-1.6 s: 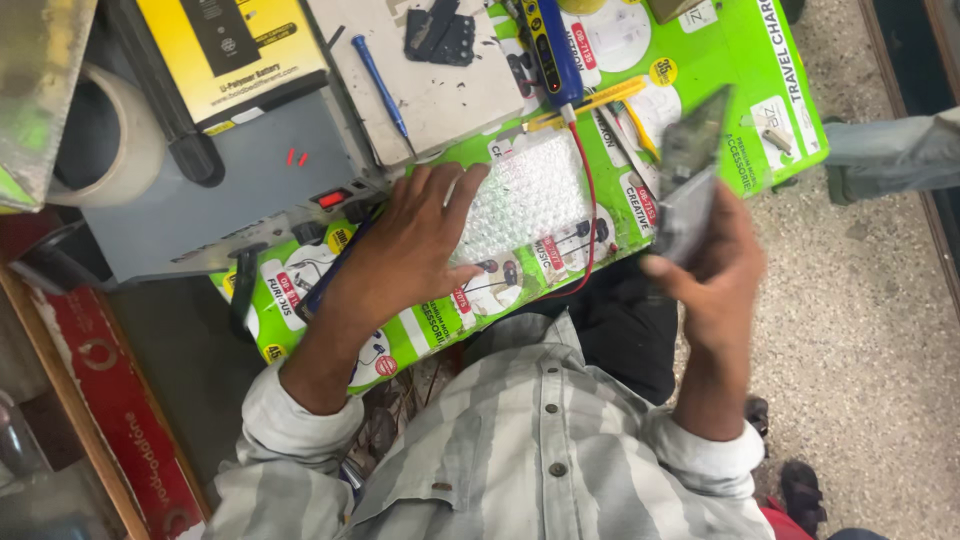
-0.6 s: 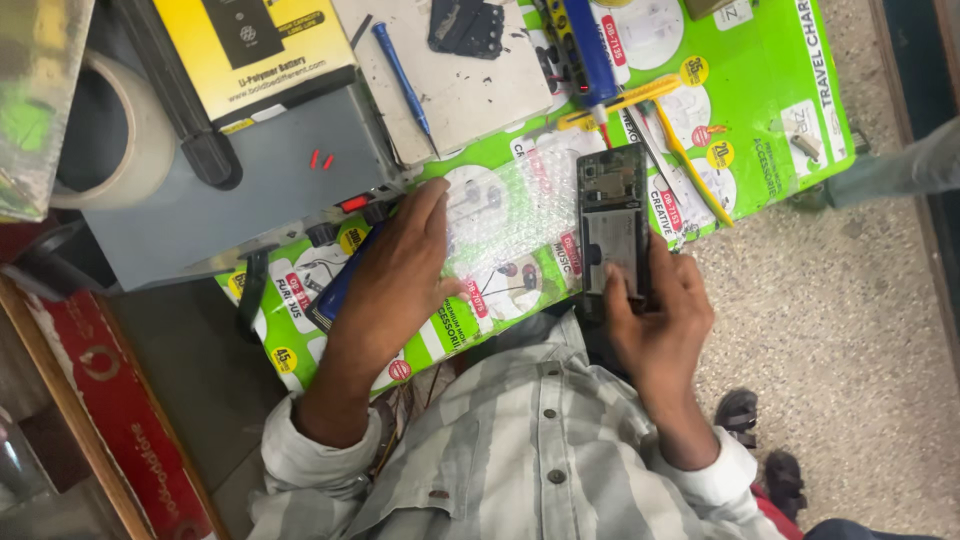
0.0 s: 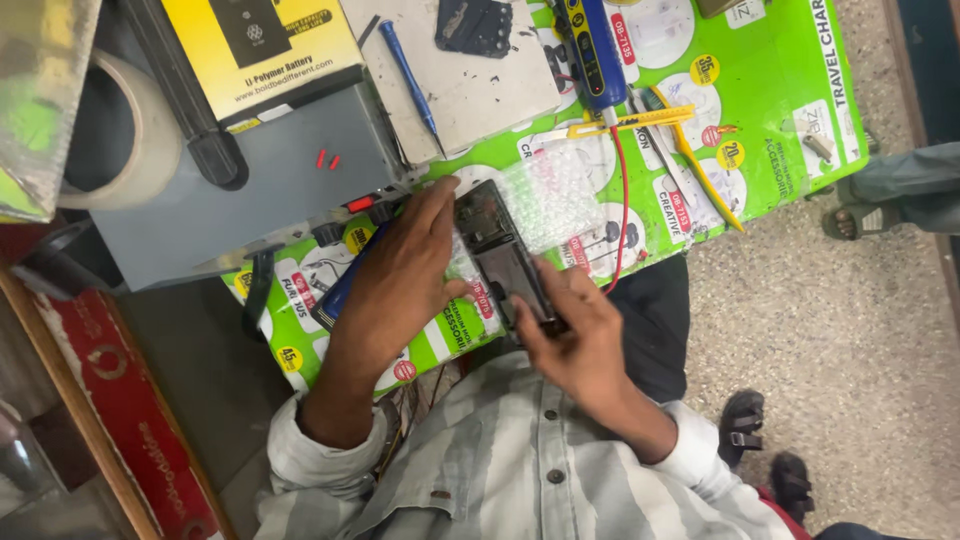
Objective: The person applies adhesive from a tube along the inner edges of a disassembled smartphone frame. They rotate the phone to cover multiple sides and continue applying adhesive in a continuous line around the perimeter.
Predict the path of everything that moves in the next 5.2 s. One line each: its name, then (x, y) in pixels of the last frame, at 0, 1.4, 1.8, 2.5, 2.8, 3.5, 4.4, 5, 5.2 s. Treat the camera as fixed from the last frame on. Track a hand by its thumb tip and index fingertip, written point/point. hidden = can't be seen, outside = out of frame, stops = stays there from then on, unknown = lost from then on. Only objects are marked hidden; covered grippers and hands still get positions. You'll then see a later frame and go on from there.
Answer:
opened smartphone frame: (504, 258) (488, 289) (488, 268) (636, 239) (497, 266) (532, 263) (519, 254) (530, 245) (530, 245)
clear bubble wrap sheet: (537, 206) (537, 206) (537, 206) (537, 206) (537, 206) (546, 231) (515, 243) (523, 246) (523, 246)
left hand: (464, 292)/(451, 189) (447, 288)/(444, 165) (456, 292)/(441, 172) (452, 284)/(447, 167) (452, 283)/(441, 154) (464, 309)/(465, 178) (463, 306)/(452, 212) (638, 438)/(684, 389) (648, 431)/(674, 410)
right hand: (527, 301)/(545, 257) (517, 324)/(536, 286) (520, 298)/(535, 261) (625, 280)/(664, 248) (531, 305)/(550, 266) (564, 285)/(558, 240) (558, 292)/(546, 209) (848, 79)/outside unknown

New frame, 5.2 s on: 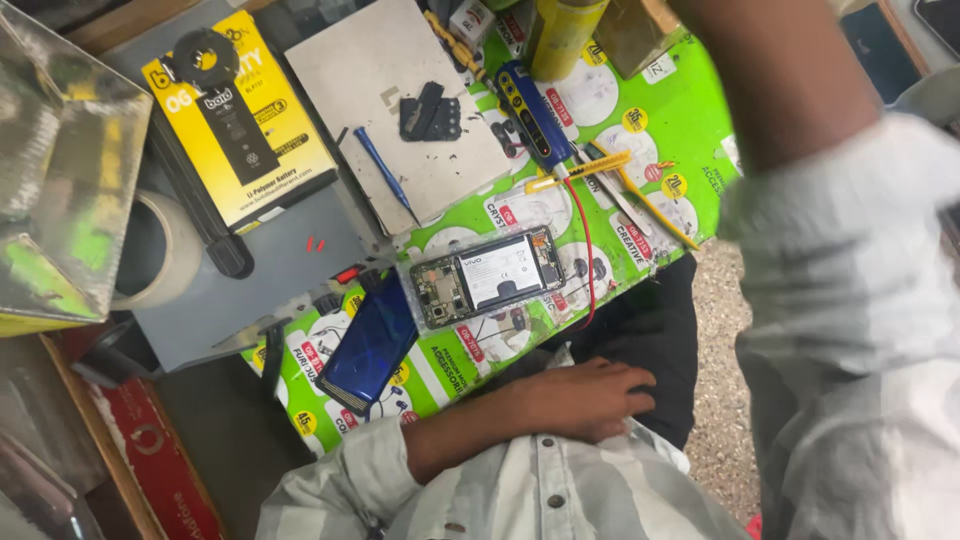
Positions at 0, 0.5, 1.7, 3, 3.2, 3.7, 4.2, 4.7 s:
white and blue adhesive tube: hidden hidden (628, 367) (569, 305) (569, 303) (592, 352) (584, 363) (586, 355)
left hand: (620, 435)/(641, 412) (633, 421)/(645, 389) (602, 384)/(620, 322) (580, 336)/(561, 298) (579, 335)/(558, 273) (556, 285)/(573, 283) (572, 319)/(582, 304) (563, 296)/(569, 292)

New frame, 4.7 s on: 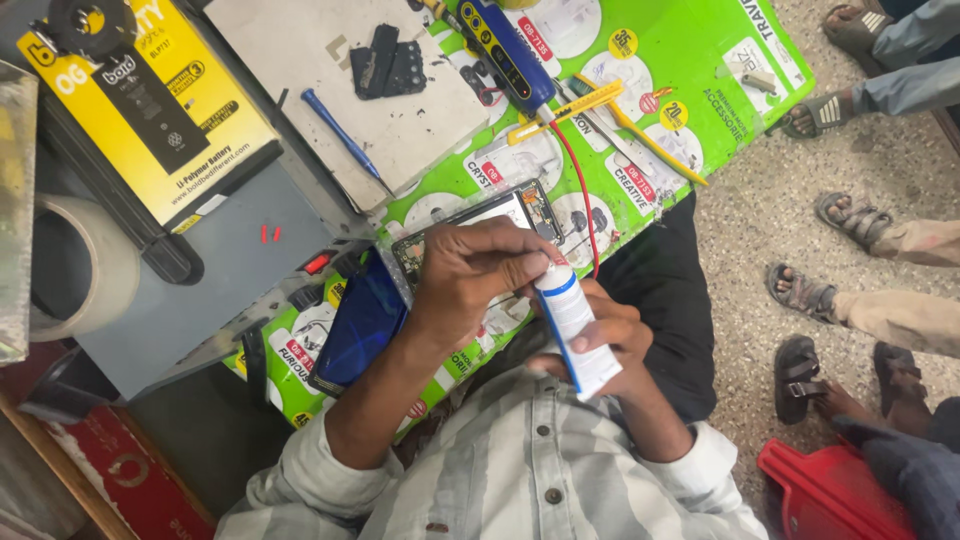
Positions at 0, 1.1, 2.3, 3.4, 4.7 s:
opened smartphone frame: (477, 233) (477, 233) (525, 299) (446, 255) (427, 211)
white and blue adhesive tube: (576, 327) (638, 302) (714, 262) (571, 251) (510, 243)
left hand: (542, 261)/(549, 256) (465, 196)/(472, 213) (481, 260)/(494, 241) (297, 217)/(440, 140) (329, 167)/(438, 141)
right hand: (536, 361)/(578, 334) (642, 337)/(655, 296) (721, 294)/(734, 251) (518, 286)/(594, 241) (551, 264)/(508, 212)

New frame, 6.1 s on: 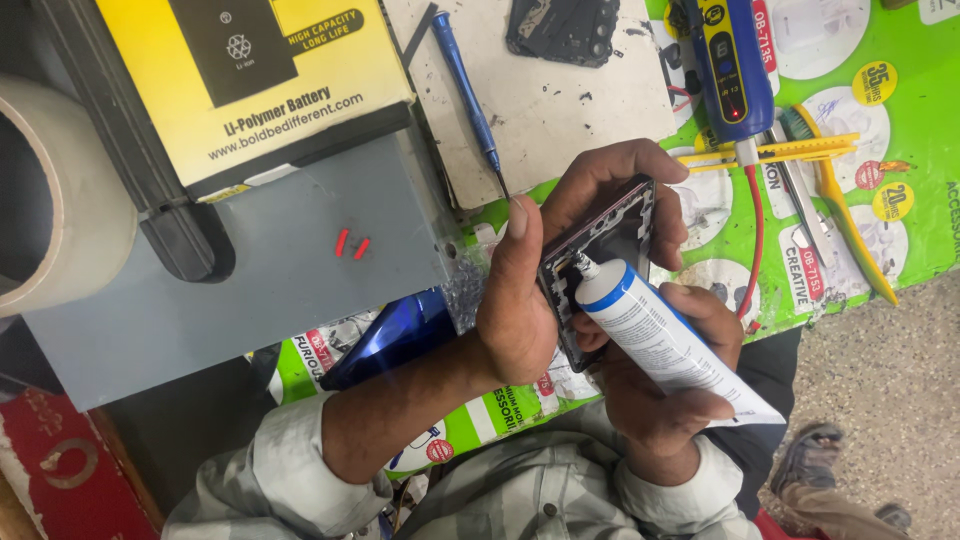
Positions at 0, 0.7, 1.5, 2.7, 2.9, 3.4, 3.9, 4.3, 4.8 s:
opened smartphone frame: (603, 267) (599, 268) (595, 266) (600, 293) (597, 292) (589, 289) stops
white and blue adhesive tube: (663, 341) (665, 343) (663, 342) (675, 366) (657, 357) (653, 353) (650, 356) (649, 358) (642, 359)
left hand: (508, 206)/(665, 190) (506, 207)/(669, 181) (500, 201)/(663, 182) (488, 240)/(655, 194) (482, 243)/(654, 194) stops
right hand: (733, 411)/(678, 298) (733, 417)/(680, 301) (728, 407)/(672, 300) (691, 416)/(696, 309) (665, 407)/(666, 296) (661, 395)/(661, 289) (663, 404)/(655, 294) (668, 408)/(651, 298) (660, 406)/(643, 299)

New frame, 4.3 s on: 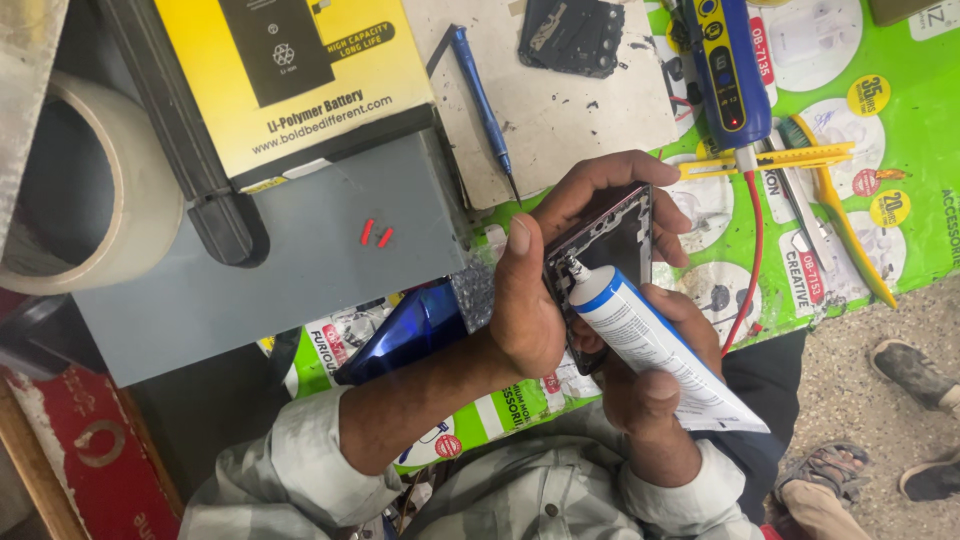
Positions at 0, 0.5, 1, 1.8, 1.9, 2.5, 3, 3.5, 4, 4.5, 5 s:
opened smartphone frame: (602, 272) (599, 272) (600, 273) (603, 273) (604, 273) (596, 281) (620, 295) (620, 308) (624, 293) (646, 296) (622, 295)
white and blue adhesive tube: (654, 348) (647, 348) (648, 349) (652, 348) (652, 350) (868, 343) outside outside outside outside (830, 383)
left hand: (507, 224)/(659, 190) (502, 224)/(657, 194) (502, 224)/(659, 194) (504, 221)/(662, 195) (503, 218)/(663, 197) (491, 212)/(649, 185) (502, 209)/(660, 190) (505, 213)/(663, 193) (509, 201)/(659, 188) (532, 199)/(671, 191) (512, 196)/(666, 187)
right hand: (673, 392)/(655, 293) (666, 390)/(647, 294) (673, 385)/(646, 294) (677, 374)/(648, 291) (675, 374)/(648, 292) (922, 383)/(839, 306) outside outside outside outside (881, 400)/(873, 343)

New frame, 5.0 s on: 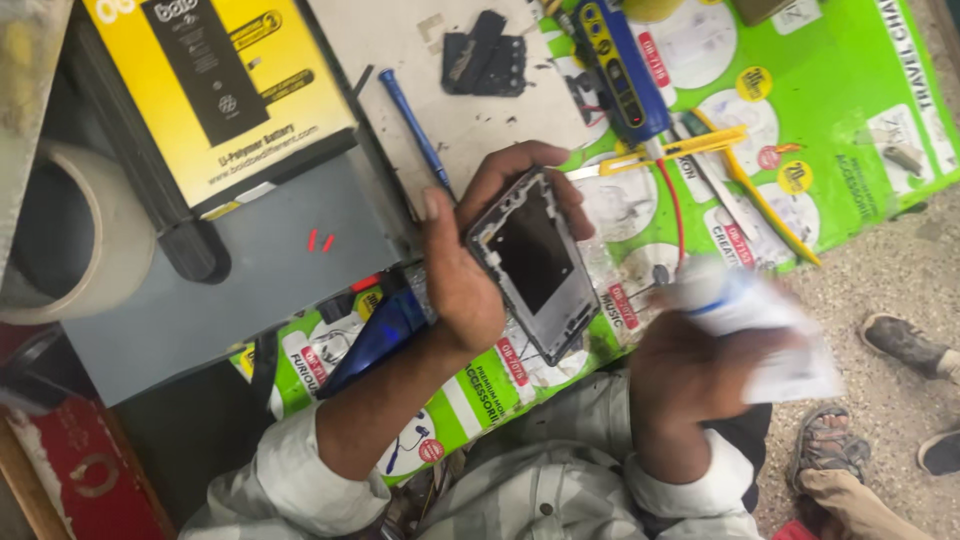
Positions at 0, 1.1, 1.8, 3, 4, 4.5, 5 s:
opened smartphone frame: (533, 264) (514, 246) (515, 291) (570, 330) (567, 302) (535, 315) (531, 314)
white and blue adhesive tube: (750, 327) (599, 315) (768, 301) (581, 198) stops
yellow spray can: (651, 8) (651, 8) (651, 8) (651, 8) (651, 8) outside outside
brown cardboard box: (759, 9) (759, 9) (759, 9) outside outside stops
left hand: (418, 190)/(558, 170) (409, 205)/(560, 178) (394, 192)/(545, 182) (473, 221)/(621, 206) (487, 196)/(595, 171) (470, 205)/(589, 191) (472, 204)/(580, 183)
right hand: (806, 339)/(794, 290) (620, 326)/(582, 267) (821, 332)/(810, 268) outside (795, 127)/outside outside outside

